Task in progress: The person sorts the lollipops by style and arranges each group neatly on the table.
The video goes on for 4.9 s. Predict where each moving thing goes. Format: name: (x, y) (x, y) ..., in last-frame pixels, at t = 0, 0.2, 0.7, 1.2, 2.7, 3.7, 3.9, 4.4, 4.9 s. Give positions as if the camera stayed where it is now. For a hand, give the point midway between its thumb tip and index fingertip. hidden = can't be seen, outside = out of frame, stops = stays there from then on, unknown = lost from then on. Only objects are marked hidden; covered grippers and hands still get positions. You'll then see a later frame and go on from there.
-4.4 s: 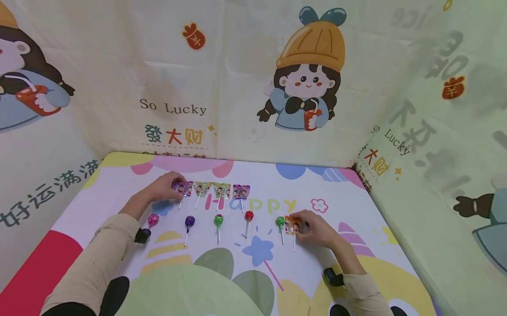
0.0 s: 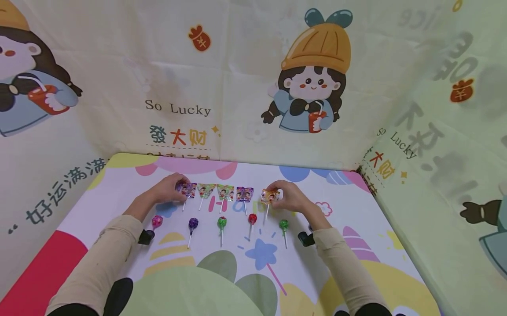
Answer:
left hand: (185, 192) (185, 192) (185, 192) (185, 192) (185, 191) (176, 194) (177, 198) (174, 207) (165, 213)
right hand: (269, 199) (267, 198) (263, 197) (261, 196) (262, 198) (255, 217) (253, 218) (244, 222) (230, 225)

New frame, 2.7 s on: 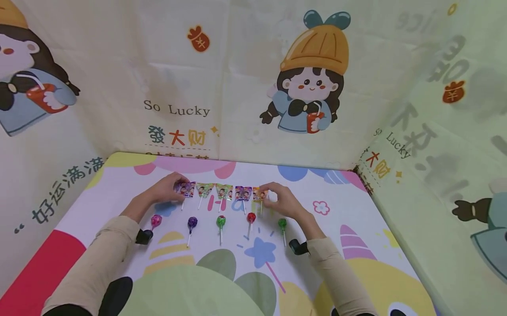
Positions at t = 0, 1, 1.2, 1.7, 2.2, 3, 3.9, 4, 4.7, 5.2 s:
pink round lollipop: (155, 222) (155, 222) (155, 222) (155, 222) (155, 222) (155, 222) (157, 222) (157, 222) (158, 222) (176, 220)
left hand: (184, 191) (176, 194) (177, 198) (174, 208) (165, 213) (158, 218) (157, 224) (157, 224) (158, 225) (176, 222)
right hand: (261, 198) (254, 216) (252, 218) (244, 221) (230, 225) (207, 226) (190, 226) stops

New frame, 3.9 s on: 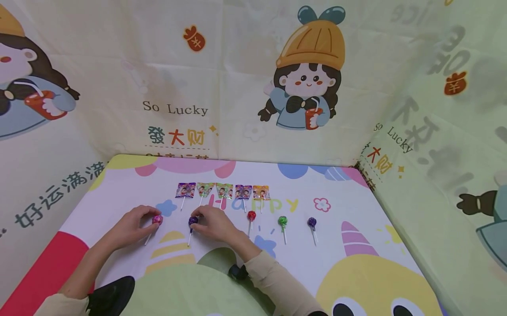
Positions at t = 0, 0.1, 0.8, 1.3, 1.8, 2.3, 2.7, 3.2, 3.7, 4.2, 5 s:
pink round lollipop: (157, 221) (157, 221) (157, 221) (175, 218) stops
left hand: (157, 223) (156, 223) (157, 224) (175, 220) (176, 221) unknown
right hand: (188, 224) (188, 224) (188, 224) (188, 223) (188, 224) (189, 224) (188, 224) (186, 220) (185, 221) (185, 217) (201, 215)

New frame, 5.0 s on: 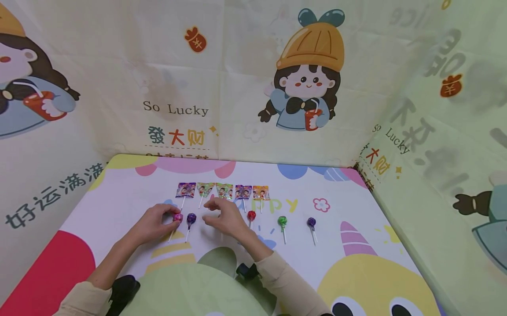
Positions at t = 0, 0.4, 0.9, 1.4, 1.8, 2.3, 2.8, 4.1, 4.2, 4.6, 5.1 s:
green round lollipop: hidden (222, 218) (222, 219) (221, 219) (221, 219) (220, 217) (214, 215) (202, 218) stops
right hand: (202, 214) (211, 216) (215, 219) (216, 220) (216, 220) (215, 218) (208, 215) (197, 219) (197, 219) (198, 218) (206, 216)

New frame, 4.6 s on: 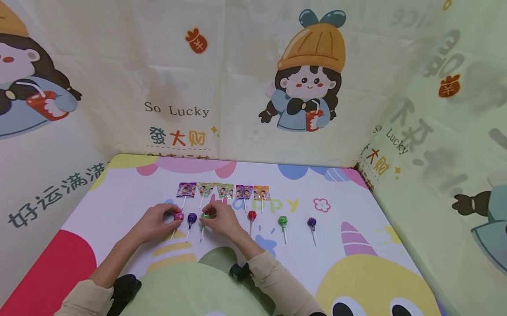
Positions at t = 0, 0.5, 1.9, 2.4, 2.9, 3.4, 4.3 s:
right hand: (199, 218) (207, 216) (234, 212) (243, 210) (249, 213) (250, 214) (248, 217)

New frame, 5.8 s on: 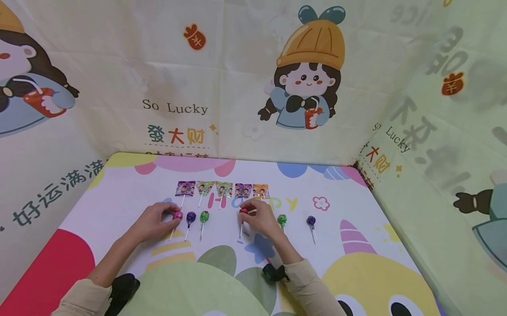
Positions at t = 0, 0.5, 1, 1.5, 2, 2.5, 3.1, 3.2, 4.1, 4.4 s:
red round lollipop: (243, 212) (238, 212) (231, 213) (221, 214) (218, 215) stops
right hand: (239, 213) (233, 213) (226, 213) (217, 215) (212, 215) (211, 217) (211, 217) (211, 217) (219, 217) (224, 219)

